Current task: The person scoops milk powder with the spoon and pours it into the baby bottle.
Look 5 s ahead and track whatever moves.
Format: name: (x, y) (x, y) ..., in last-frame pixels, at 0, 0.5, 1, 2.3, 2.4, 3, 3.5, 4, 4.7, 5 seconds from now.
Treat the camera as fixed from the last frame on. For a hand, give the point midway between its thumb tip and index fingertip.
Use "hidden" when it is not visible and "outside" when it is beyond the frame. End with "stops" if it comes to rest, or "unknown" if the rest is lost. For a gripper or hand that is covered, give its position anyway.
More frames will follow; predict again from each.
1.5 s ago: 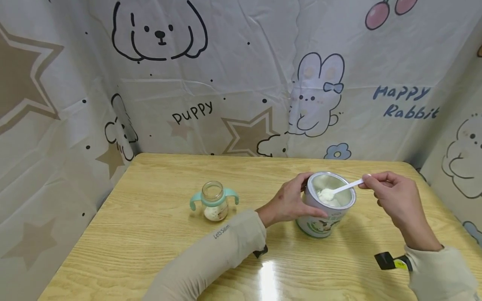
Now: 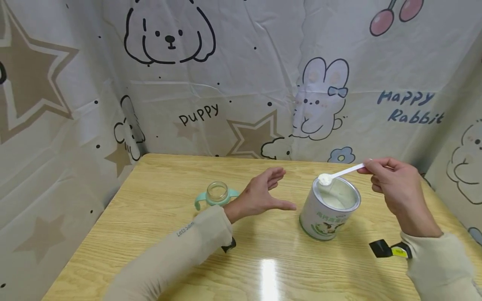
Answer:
white plastic measuring spoon: (341, 173) (328, 166) (307, 165) (260, 166) (256, 167) (243, 172) (233, 177) (230, 185) stops
left hand: (288, 185) (278, 180) (266, 175) (226, 185) (225, 187) (224, 189) stops
right hand: (359, 163) (345, 157) (323, 155) (276, 155) (273, 156) (259, 161) (246, 169) (240, 183) (242, 186) (245, 184)

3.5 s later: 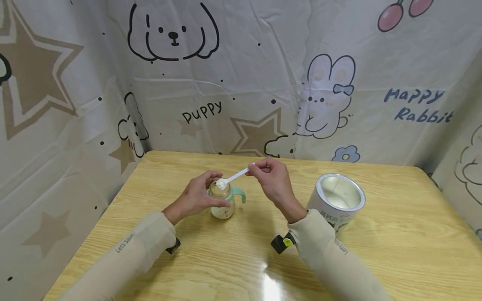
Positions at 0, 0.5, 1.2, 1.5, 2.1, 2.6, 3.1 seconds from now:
white plastic measuring spoon: (236, 176) (233, 184) (232, 184) (233, 180) (246, 179) (266, 177) (286, 175)
right hand: (249, 167) (243, 181) (245, 184) (248, 183) (262, 180) (283, 179) (303, 179)

